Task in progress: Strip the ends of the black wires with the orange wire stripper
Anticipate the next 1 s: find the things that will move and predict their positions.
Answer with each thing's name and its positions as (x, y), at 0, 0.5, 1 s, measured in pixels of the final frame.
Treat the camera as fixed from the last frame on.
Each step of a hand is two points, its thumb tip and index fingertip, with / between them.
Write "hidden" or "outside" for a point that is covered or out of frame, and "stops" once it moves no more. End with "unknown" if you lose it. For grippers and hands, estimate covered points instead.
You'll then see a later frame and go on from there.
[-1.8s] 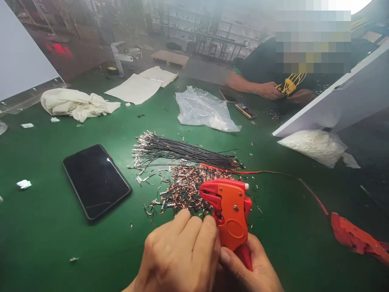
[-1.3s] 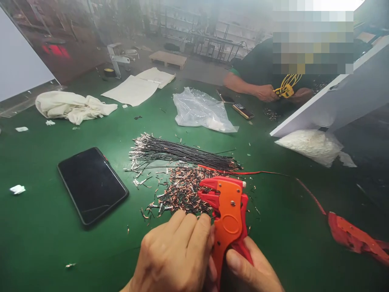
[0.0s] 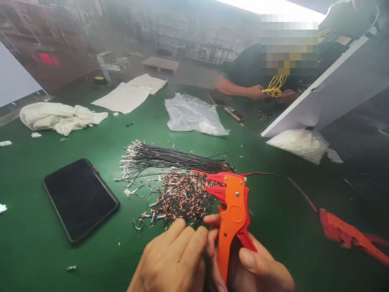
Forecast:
orange wire stripper: (234, 213) (243, 215) (242, 233)
single black wire: (131, 258) (115, 235) (165, 201)
left hand: (193, 240)/(208, 248) (182, 225)/(190, 227) (162, 205)/(172, 202)
right hand: (243, 252)/(214, 220) (244, 257)/(214, 221) (240, 289)/(213, 254)

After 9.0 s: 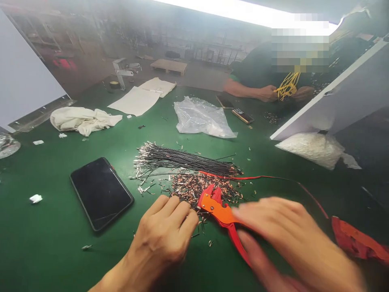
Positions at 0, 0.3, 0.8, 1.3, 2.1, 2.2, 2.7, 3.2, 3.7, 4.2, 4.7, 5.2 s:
orange wire stripper: (226, 216) (219, 208) (219, 208) (219, 208) (219, 208) (219, 208) (226, 215) (248, 201) (228, 206) (223, 223) (225, 221) (228, 226)
single black wire: (132, 238) (135, 237) hidden hidden hidden hidden hidden hidden (120, 246) (125, 248) (131, 251) (133, 252)
left hand: (189, 215)/(189, 227) (190, 220)/(194, 229) (196, 235)/(199, 254) (187, 243)/(200, 257) (184, 208)/(187, 214) (185, 208)/(188, 213) (184, 205)/(187, 208) (181, 206)/(187, 206) (181, 211)/(189, 203) (186, 222)/(196, 221) (190, 228)/(202, 226) (191, 232)/(205, 227)
right hand: (233, 231)/(227, 220) (215, 219)/(206, 223) (217, 223)/(210, 231) (218, 222)/(210, 226) (221, 216)/(213, 218) (225, 210)/(221, 202) (229, 254)/(231, 215) (263, 233)/(241, 220) (240, 271)/(214, 228) (246, 291)/(209, 266) (249, 287)/(216, 267) (250, 290)/(225, 287)

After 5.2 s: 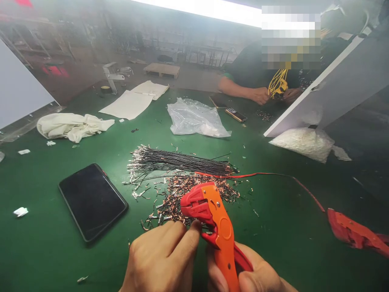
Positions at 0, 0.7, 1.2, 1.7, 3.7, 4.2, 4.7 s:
orange wire stripper: (222, 227) (219, 216) (215, 217) (222, 205) hidden hidden (233, 230)
single black wire: (125, 262) (124, 263) (123, 259) (131, 250) (158, 205) (162, 206) (166, 201)
left hand: (187, 236)/(201, 229) (186, 230)/(195, 227) (179, 220)/(190, 207) (185, 229)/(200, 214) (162, 206)/(173, 201) (164, 209)/(175, 205) (174, 211)/(180, 203)
right hand: outside (234, 238)/(222, 264) (230, 219)/(217, 240) (240, 240)/(204, 249) unknown

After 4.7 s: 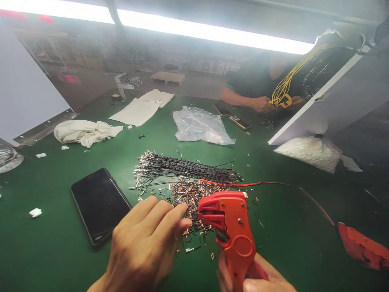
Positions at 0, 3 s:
single black wire: (173, 208) (123, 221)
left hand: (180, 217)/(186, 210) (181, 221)/(192, 221)

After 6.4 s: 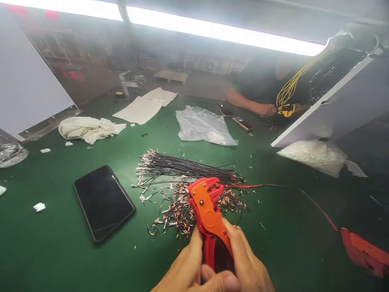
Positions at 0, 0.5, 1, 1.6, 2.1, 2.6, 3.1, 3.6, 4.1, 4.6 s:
orange wire stripper: (210, 219) (191, 211) (185, 207) (180, 218) (179, 226) (179, 214) (165, 216) (182, 232) (185, 237) (184, 240)
single black wire: hidden (234, 224) (242, 226) hidden hidden (233, 232) (245, 216) (244, 216) (253, 222) (249, 234)
left hand: (232, 274)/(223, 224) (218, 240)/(207, 220) (212, 240)/(207, 226) outside/(221, 223) outside/(223, 223) (219, 237)/(219, 227) (186, 271)/(189, 257) (197, 287)/(179, 278) outside/(185, 291) outside
right hand: (210, 260)/(216, 219) (226, 247)/(212, 221) outside/(208, 246) (222, 256)/(204, 247) (218, 266)/(204, 249) (218, 263)/(198, 234) (261, 220)/(251, 203) (257, 220)/(244, 217) (270, 227)/(259, 223) (262, 232)/(255, 243)

